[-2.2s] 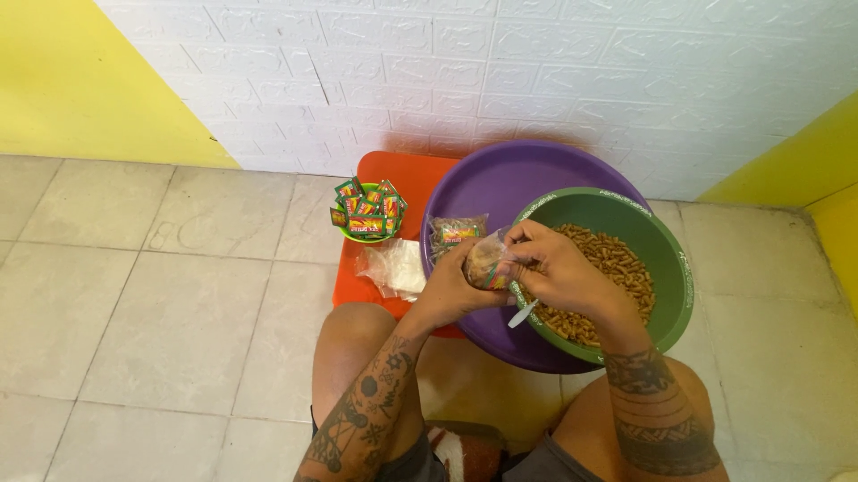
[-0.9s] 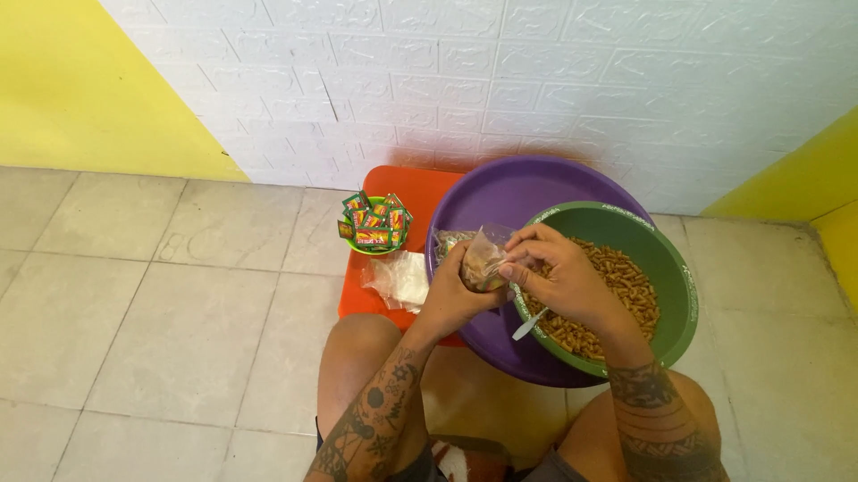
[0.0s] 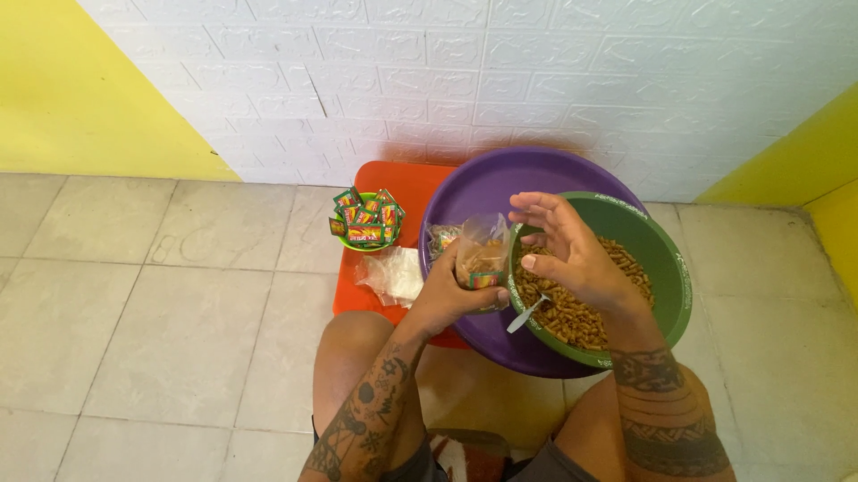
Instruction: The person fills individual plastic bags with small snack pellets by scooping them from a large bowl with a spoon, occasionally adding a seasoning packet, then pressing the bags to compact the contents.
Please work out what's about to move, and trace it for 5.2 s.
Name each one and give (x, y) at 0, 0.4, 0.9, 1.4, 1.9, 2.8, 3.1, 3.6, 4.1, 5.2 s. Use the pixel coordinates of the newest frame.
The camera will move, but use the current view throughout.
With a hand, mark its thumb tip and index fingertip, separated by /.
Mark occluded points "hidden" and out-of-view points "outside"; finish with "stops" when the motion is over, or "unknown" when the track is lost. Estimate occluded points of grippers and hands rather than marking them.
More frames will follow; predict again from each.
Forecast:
clear plastic bag of snack pellets: (481, 258) (479, 255) (464, 242) (480, 260) (462, 253) (505, 262) (511, 263) (509, 276) (495, 271) (494, 266)
metal spoon: (530, 311) (530, 311) (530, 311) (530, 311) (530, 311) (585, 269) (597, 259) (633, 230) (552, 245) (563, 235)
left hand: (510, 302)/(495, 254) (494, 288)/(469, 240) (497, 284)/(470, 240) (502, 285)/(477, 234) (494, 274)/(466, 228) (538, 289)/(512, 248) (538, 288)/(513, 248) (520, 304)/(498, 261) (518, 295)/(494, 256) (523, 282)/(497, 246)
right hand: (519, 264)/(519, 197) (494, 306)/(487, 245) (495, 277)/(492, 234) (505, 249)/(512, 211) (566, 250)/(558, 237) (572, 274)/(571, 276) (584, 263)/(581, 265) (625, 226)/(615, 225) (533, 239)/(523, 236) (572, 223)/(551, 239)

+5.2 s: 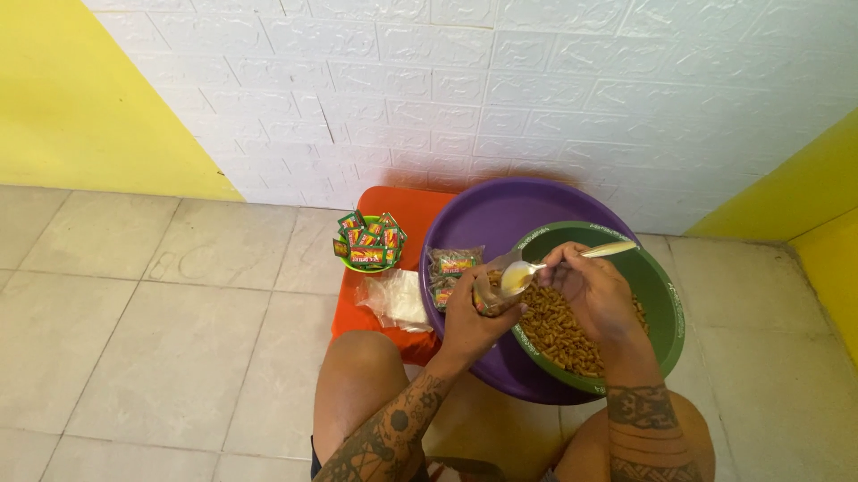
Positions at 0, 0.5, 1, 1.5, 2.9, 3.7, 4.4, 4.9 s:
metal spoon: (566, 260) (563, 263) (554, 263) (574, 250) (609, 265) (606, 234) (549, 267) (553, 269)
right hand: (570, 248)/(550, 262) (569, 249)/(551, 263) (551, 252)/(532, 266) (591, 241)/(561, 242) (607, 258)/(596, 268) (610, 222)/(591, 231) (559, 251)/(538, 255) (542, 265)/(521, 273)

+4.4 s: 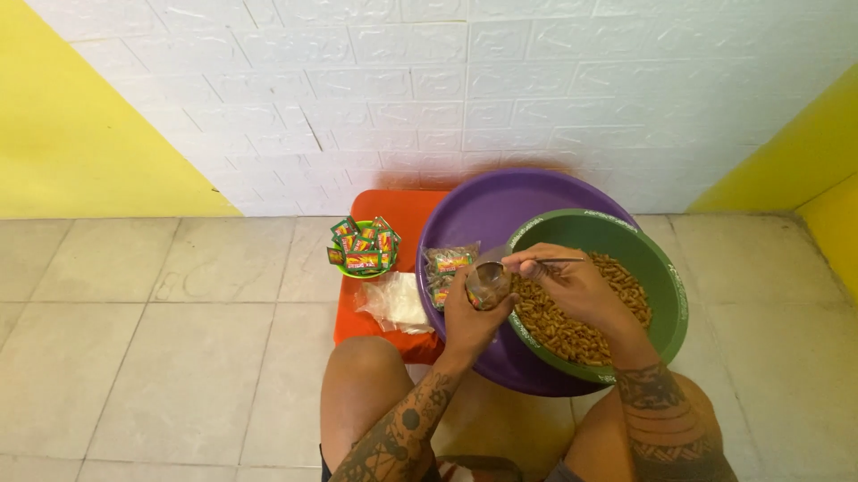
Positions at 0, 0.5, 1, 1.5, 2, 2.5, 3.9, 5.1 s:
clear plastic bag of snack pellets: (488, 283) (489, 287) (492, 291) (501, 302) (503, 302) (496, 292) (483, 279) (493, 284)
metal spoon: (532, 264) (535, 265) (548, 259) (540, 263) (549, 260) (546, 259) (575, 258) (582, 230)
left hand: (512, 294)/(486, 269) (521, 300)/(489, 273) (518, 302)/(490, 275) (523, 315)/(505, 282) (524, 319)/(512, 288) (513, 304)/(495, 278) (504, 294)/(478, 274) (512, 302)/(485, 280)
right hand: (546, 246)/(527, 252) (530, 262)/(511, 271) (545, 254)/(527, 262) (527, 271)/(506, 247) (533, 265)/(523, 271) (534, 260)/(520, 267) (571, 257)/(572, 260) (588, 215)/(572, 228)

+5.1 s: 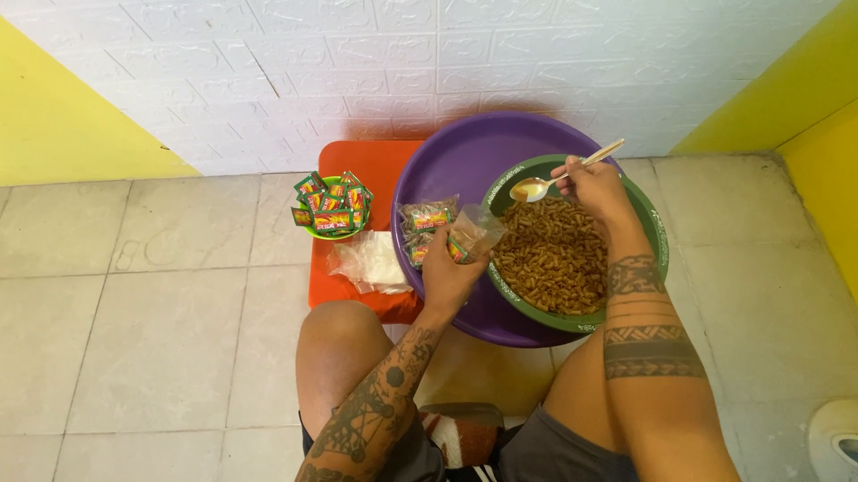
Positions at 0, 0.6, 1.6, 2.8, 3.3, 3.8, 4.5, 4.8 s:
metal spoon: (566, 174) (493, 220) (560, 185) (564, 223) (602, 189) (586, 186) (557, 228) (574, 211)
left hand: (493, 253)/(464, 231) (495, 246)/(466, 224) (494, 249)/(470, 214) (492, 247)/(465, 216) (505, 262)/(480, 232) (514, 259)/(489, 230) (492, 245)/(466, 219) (495, 253)/(463, 219)
right hand: (573, 158)/(556, 172) (491, 209)/(476, 213) (562, 173)/(546, 181) (564, 213)/(556, 225) (619, 178)/(593, 186) (598, 174)/(573, 175) (554, 222)/(544, 230) (583, 202)/(562, 211)

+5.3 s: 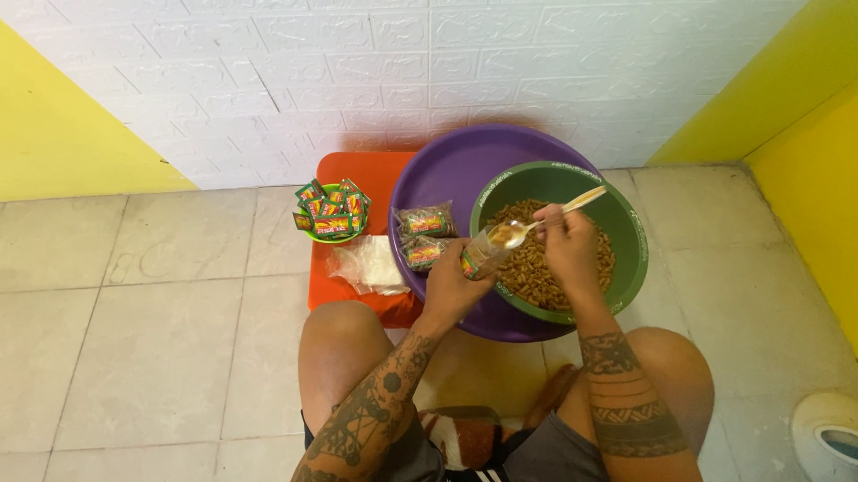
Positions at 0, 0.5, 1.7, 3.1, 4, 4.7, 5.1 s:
clear plastic bag of snack pellets: (487, 252) (478, 253) (450, 240) (468, 253) (476, 246) (462, 243) (457, 233)
metal spoon: (550, 217) (523, 244) (493, 287) stops
left hand: (500, 273)/(477, 247) (502, 269)/(477, 237) (479, 252)/(447, 222) (464, 230)/(460, 232) (505, 271)/(480, 228) (487, 262)/(467, 233) (479, 257)/(460, 224)
right hand: (554, 207)/(534, 221) (518, 235)/(497, 237) (450, 258)/(464, 214) (488, 221)/(484, 225) (495, 219)/(488, 225) (480, 235)/(478, 235) (524, 260)/(519, 238)

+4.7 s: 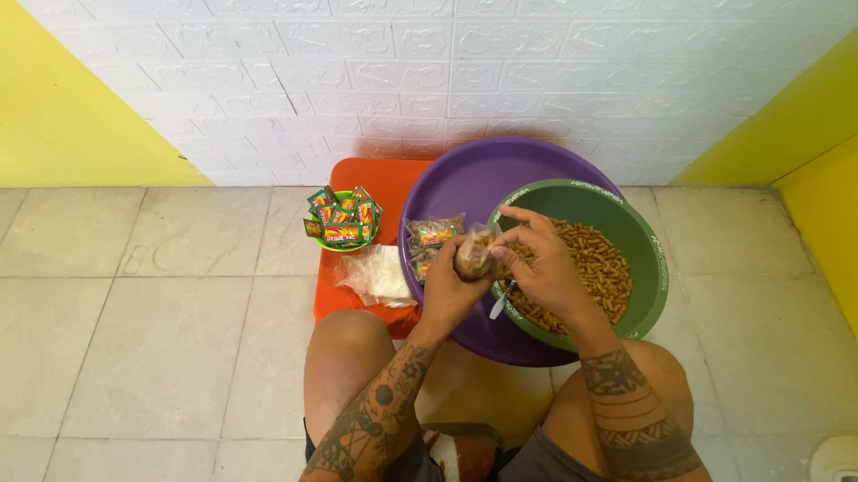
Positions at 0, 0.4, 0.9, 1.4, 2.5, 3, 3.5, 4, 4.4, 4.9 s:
clear plastic bag of snack pellets: (475, 254) (469, 243) (465, 246) (467, 245) (491, 262) (491, 265) (485, 255) (473, 254) (479, 260) (495, 266)
metal spoon: (503, 299) (503, 299) (531, 268) (568, 249) (567, 226) (565, 234) (601, 217) (570, 252) (591, 243) (575, 230)
left hand: (499, 275)/(480, 243) (491, 269)/(473, 234) (492, 273)/(472, 241) (498, 273)/(479, 251) (510, 286)/(493, 259) (511, 284)/(499, 256) (503, 278)/(487, 251) (496, 279)/(477, 251) (496, 285)/(479, 255) (505, 290)/(490, 262)
right hand: (493, 248)/(491, 248) (537, 273)/(533, 251) (526, 272)/(526, 272) (569, 248)/(560, 249) (576, 225)/(561, 219) (566, 230)/(554, 230) (606, 215)/(600, 210) (573, 252)/(565, 251) (597, 241)/(588, 238) (583, 227)/(572, 226)

